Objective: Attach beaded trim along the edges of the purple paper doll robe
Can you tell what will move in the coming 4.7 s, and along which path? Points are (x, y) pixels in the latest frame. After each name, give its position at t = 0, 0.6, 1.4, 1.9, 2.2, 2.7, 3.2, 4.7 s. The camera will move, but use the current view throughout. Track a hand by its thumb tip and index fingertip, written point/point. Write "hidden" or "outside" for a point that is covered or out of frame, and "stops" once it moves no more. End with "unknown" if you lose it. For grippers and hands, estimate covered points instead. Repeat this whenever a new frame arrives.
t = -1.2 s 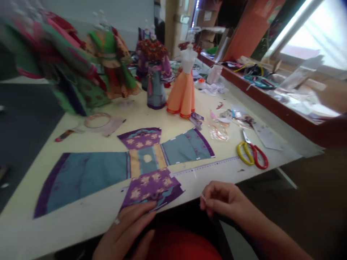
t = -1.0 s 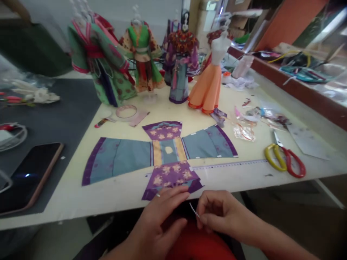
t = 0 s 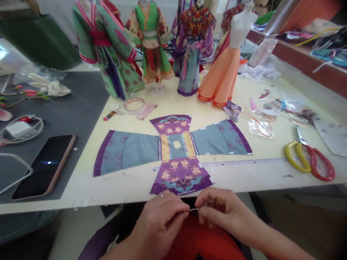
short white beaded trim strip: (194, 210) (193, 210) (193, 210) (193, 196) (194, 187) (195, 186) (194, 186) (191, 187)
left hand: (184, 210)/(192, 211) (184, 209)/(192, 209) (185, 211)/(193, 209) (180, 200)/(187, 198) (185, 188)/(190, 189) (186, 186)/(190, 188) (184, 187)/(188, 189) (182, 188)/(188, 190)
right hand: (199, 210)/(198, 210) (196, 208)/(198, 214) (196, 210)/(199, 217) (207, 198)/(203, 200) (213, 198)/(204, 194) (210, 197)/(201, 194) (209, 197)/(200, 193) (202, 197)/(192, 188)

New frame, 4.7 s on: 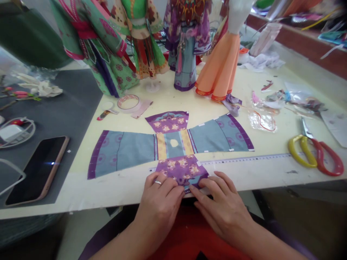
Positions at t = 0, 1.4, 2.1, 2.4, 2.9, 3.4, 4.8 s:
short white beaded trim strip: (188, 188) (184, 189) (184, 188) (184, 188) (184, 188) (185, 188) (180, 188)
left hand: (179, 189)/(185, 191) (172, 190)/(178, 193) (174, 194)/(180, 192) (174, 194)/(180, 192) (176, 198)/(180, 191) (174, 196)/(180, 190) (164, 201)/(175, 189)
right hand: (200, 198)/(190, 188) (200, 198)/(190, 189) (199, 198)/(190, 188) (200, 198)/(191, 188) (200, 197)/(190, 188) (203, 197)/(195, 187) (191, 200)/(182, 191)

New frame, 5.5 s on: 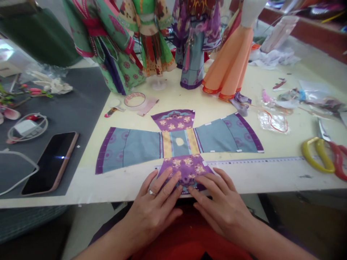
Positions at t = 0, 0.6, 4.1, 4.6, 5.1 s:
short white beaded trim strip: hidden hidden hidden (317, 191) (338, 195)
right hand: (200, 200)/(190, 190) (203, 198)/(193, 190) (314, 192)/(313, 189) (321, 194)/(324, 197) outside/(340, 196)

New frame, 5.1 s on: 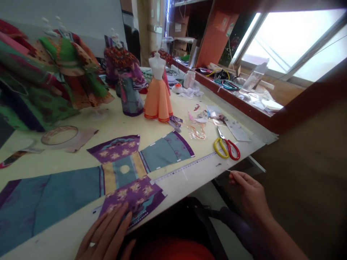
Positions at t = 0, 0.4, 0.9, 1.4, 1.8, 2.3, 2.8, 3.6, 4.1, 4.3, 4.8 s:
short white beaded trim strip: (230, 171) (220, 175) (131, 220) (117, 189) (113, 147) (109, 130) (110, 131) (118, 135) (122, 137) stops
right hand: (233, 173)/(232, 172) (222, 171)/(222, 169) (136, 217)/(138, 225) (123, 184)/(126, 191) (115, 144)/(120, 150) (111, 127)/(115, 133) (113, 128)/(116, 134) (121, 132)/(123, 138) (129, 138)/(127, 140) stops

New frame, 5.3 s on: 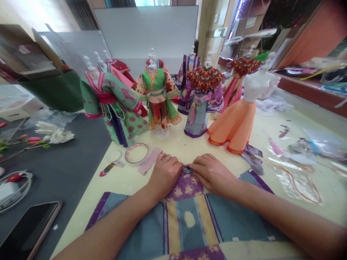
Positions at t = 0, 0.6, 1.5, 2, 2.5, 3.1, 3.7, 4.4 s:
right hand: (194, 172)/(190, 171) (193, 173)/(189, 170) (190, 174)/(188, 169) (192, 174)/(188, 170) (193, 175)/(189, 173) (193, 176)/(189, 173) (191, 177)/(188, 171) (188, 179)/(187, 169)

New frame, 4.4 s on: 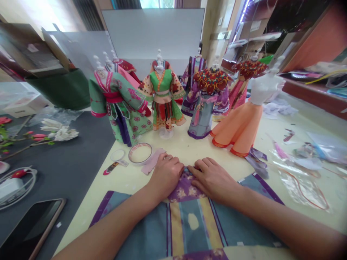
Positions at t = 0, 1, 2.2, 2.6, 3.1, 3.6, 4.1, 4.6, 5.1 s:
short white beaded trim strip: (186, 168) (184, 169) (181, 168) (180, 168) stops
left hand: (183, 167)/(183, 170) (180, 166)/(179, 172) (180, 167)/(178, 172) (178, 166)/(176, 172) (176, 167)/(174, 172) (175, 169)/(173, 173) (173, 173)/(172, 176) (172, 170)/(171, 173) (173, 168)/(173, 169)
right hand: (192, 180)/(190, 171) (192, 180)/(190, 170) (185, 182)/(185, 171) stops

